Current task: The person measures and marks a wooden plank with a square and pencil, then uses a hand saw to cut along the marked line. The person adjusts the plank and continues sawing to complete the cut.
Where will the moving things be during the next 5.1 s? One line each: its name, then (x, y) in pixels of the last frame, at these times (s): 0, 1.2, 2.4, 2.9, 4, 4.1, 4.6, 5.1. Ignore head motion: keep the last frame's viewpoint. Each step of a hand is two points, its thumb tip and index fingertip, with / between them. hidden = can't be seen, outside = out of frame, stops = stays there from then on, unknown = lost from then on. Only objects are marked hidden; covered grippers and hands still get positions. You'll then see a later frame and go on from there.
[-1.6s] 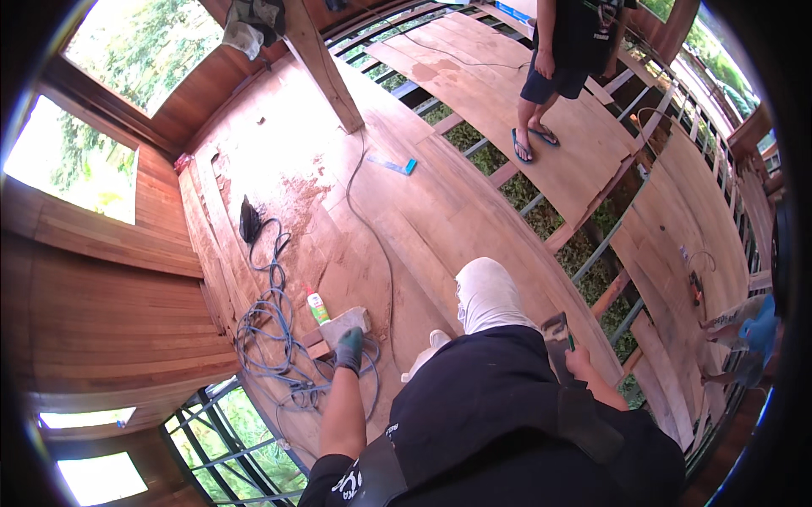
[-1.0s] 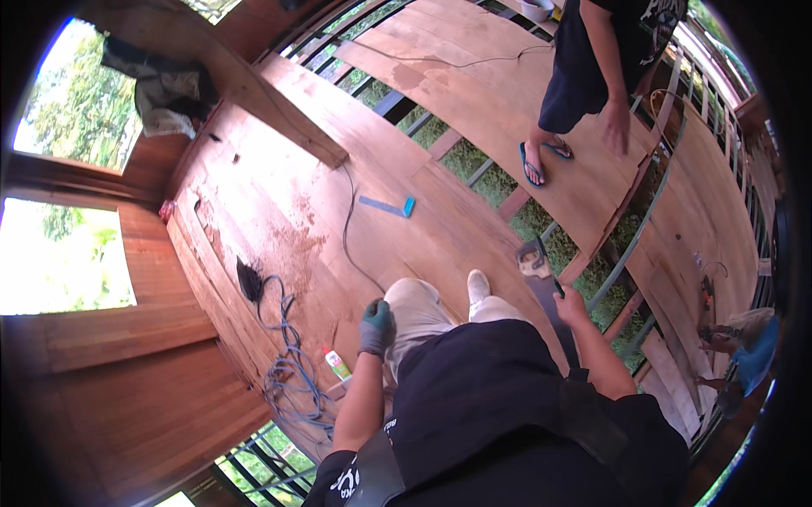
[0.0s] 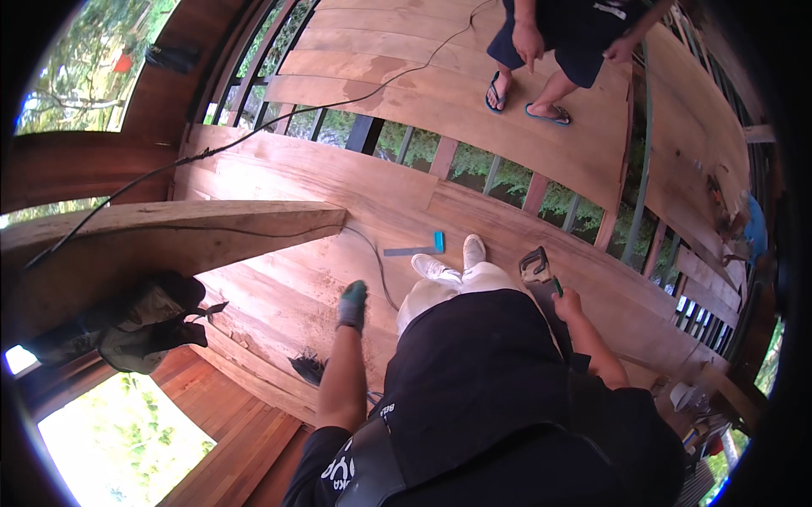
hand saw: (547, 297) (486, 205) (383, 13) (376, 14) (327, 170) (320, 174) (326, 186) (326, 186)
green pencil: (557, 286) hidden (371, 36) (350, 20) (308, 167) (301, 168) (348, 171) (389, 170)
left hand: (360, 283)/(363, 283) (350, 126)/(340, 128) (437, 33)/(457, 45) (421, 61)/(438, 76) (466, 178)/(467, 175) (460, 189)/(461, 185) (445, 238)/(453, 239) (440, 253)/(449, 250)
right hand: (553, 294)/(558, 294) (490, 221)/(495, 230) (372, 28)/(368, 35) (360, 16)/(357, 17) (316, 174)/(323, 171) (308, 175)/(315, 173) (350, 170)/(349, 177) (388, 165)/(377, 177)

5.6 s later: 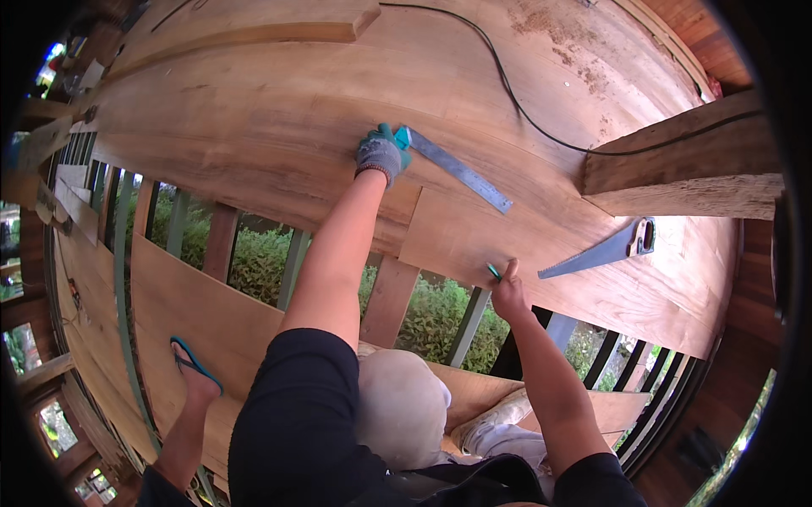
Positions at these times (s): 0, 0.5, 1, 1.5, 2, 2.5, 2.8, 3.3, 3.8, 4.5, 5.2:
try square with teal handle: (444, 161) (444, 185) (444, 244) (429, 228) (427, 221) (432, 216) stops
green pencil: (495, 271) (521, 259) (446, 295) (465, 279) (466, 278) (470, 278) stops
left hand: (404, 148)/(384, 134) (421, 208)/(422, 200) (433, 289)/(436, 287) (425, 277)/(429, 281) (426, 293)/(432, 281) (442, 287)/(444, 267) stops
right hand: (495, 282)/(516, 260) (500, 263)/(510, 255) (441, 307)/(448, 286) (444, 285)/(449, 286) (446, 279)/(447, 282) stops

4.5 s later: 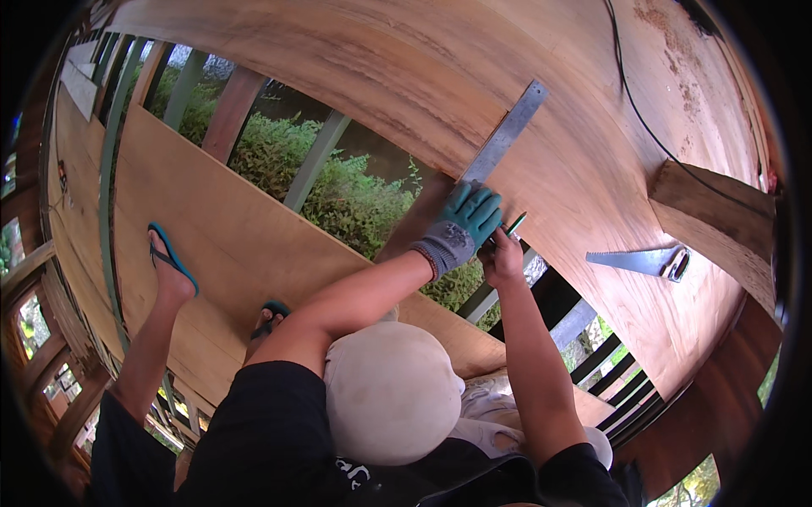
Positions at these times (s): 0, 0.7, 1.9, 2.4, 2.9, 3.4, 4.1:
left hand: (483, 229)/(491, 212) (485, 227)/(491, 213) (490, 218)/(494, 202) (490, 218)/(486, 208) (492, 221)/(489, 208) (493, 222)/(490, 209) (489, 209)/(486, 196)

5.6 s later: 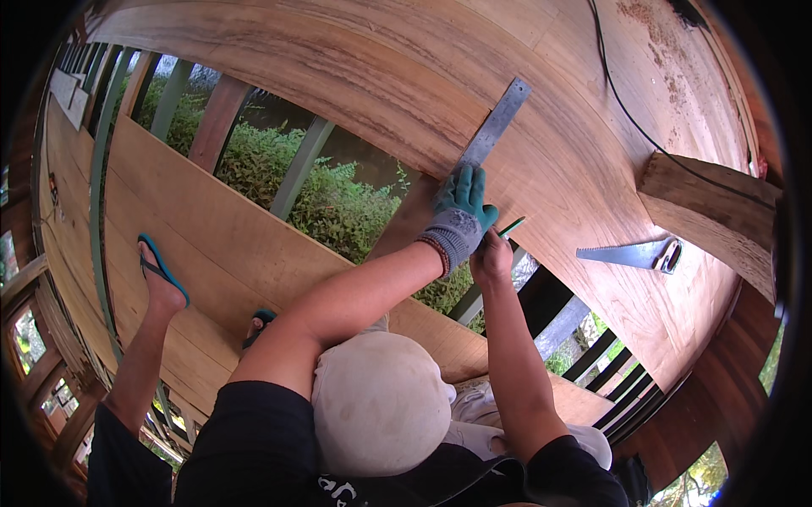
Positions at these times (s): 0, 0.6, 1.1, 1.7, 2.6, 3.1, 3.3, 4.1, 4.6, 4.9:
try square with teal handle: (486, 137) (488, 138) (485, 137) (485, 136) (498, 124) (493, 126) (493, 126) (495, 125) (506, 104) (505, 107)
green pencil: (510, 228) (513, 228) (512, 226) (511, 222) (484, 149) (457, 160) (452, 162) (447, 157) (474, 125) (465, 132)
left hand: (482, 221)/(478, 210) (487, 215)/(481, 204) (482, 212)/(476, 200) (483, 213)/(478, 200) (490, 212)/(486, 192) (485, 218)/(490, 201) (485, 216)/(490, 199) (477, 221)/(482, 203) stops
right hand: (486, 219)/(478, 218) (489, 220)/(481, 218) (486, 217)/(477, 216) (498, 225)/(484, 233) (468, 154)/(465, 157) (446, 171)/(451, 172) (443, 172)/(449, 173) (444, 167)/(450, 165) (470, 136)/(473, 132) (463, 144)/(466, 139)

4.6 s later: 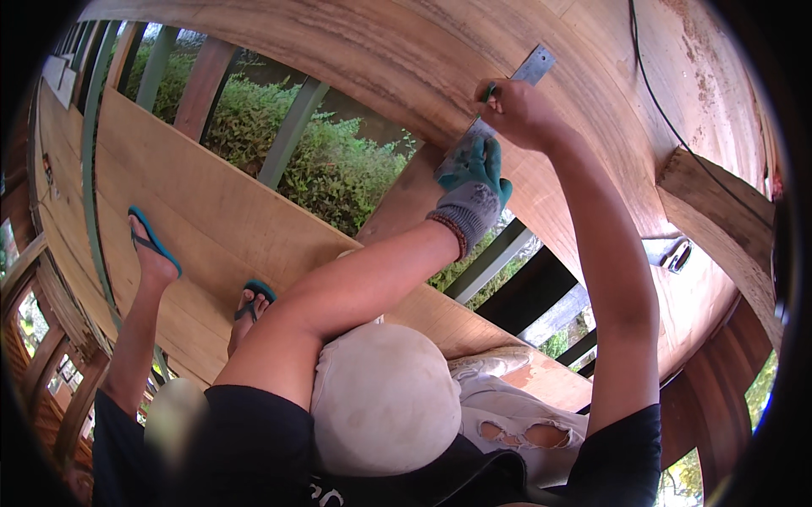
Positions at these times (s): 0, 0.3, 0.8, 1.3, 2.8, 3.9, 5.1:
try square with teal handle: (524, 72) (522, 75) (494, 114) (495, 114) (511, 96) (525, 77) (496, 123)
green pencil: (487, 93) (477, 98) (512, 70) (514, 64) (464, 128) (490, 100) (511, 210)
left hand: (485, 191)/(488, 176) (488, 183)/(489, 170) (484, 194)/(486, 181) (483, 195)/(487, 181) (488, 192)/(493, 172) (499, 183)/(491, 149) (471, 205)/(476, 197)
right hand: (482, 104)/(486, 99) (474, 112)/(478, 106) (503, 78)/(506, 74) (507, 72)/(511, 69) (456, 141)/(463, 139) (478, 116)/(482, 111) (483, 216)/(494, 200)

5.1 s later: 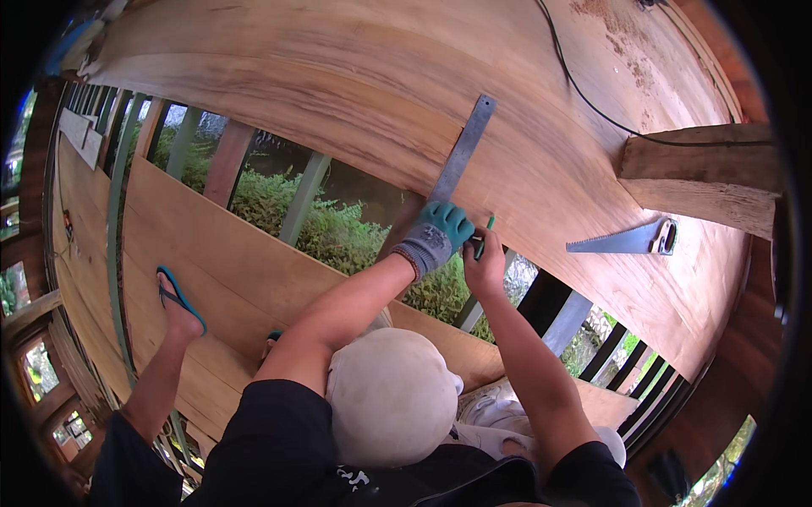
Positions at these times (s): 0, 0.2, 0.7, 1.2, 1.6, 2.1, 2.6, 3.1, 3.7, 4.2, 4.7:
hand saw: (631, 240) (631, 240) (631, 240) (631, 240) (631, 240) (631, 240) (629, 250) (644, 261) (663, 260) stops
try square with teal handle: (458, 160) (477, 165) (535, 145) (561, 126) stops
green pencil: (487, 228) (506, 225) (584, 193) (625, 217) (638, 197) (640, 204) stops
wooden plank: (584, 257) (584, 257) (584, 257) (584, 257) (584, 257) (584, 257) (584, 257) (584, 257) (584, 257) (629, 285) (627, 288)
left hand: (457, 238)/(460, 230) (480, 240)/(486, 229) (460, 283)/(459, 277) (427, 254)/(422, 253) (434, 238)/(422, 233) (434, 203)/(419, 221) (444, 196)/(444, 198) (445, 199)/(444, 200) (451, 199)/(448, 199) (444, 190)/(445, 192) (443, 205)/(443, 205)
right hand: (469, 244)/(475, 229) (489, 235)/(495, 225) (567, 189)/(576, 180) (580, 211)/(592, 193) (612, 198)/(628, 198) (639, 230)/(654, 226) (634, 247)/(651, 239) (652, 262)/(662, 263) (641, 302)/(644, 308) (616, 308)/(605, 302) (616, 310)/(612, 302)

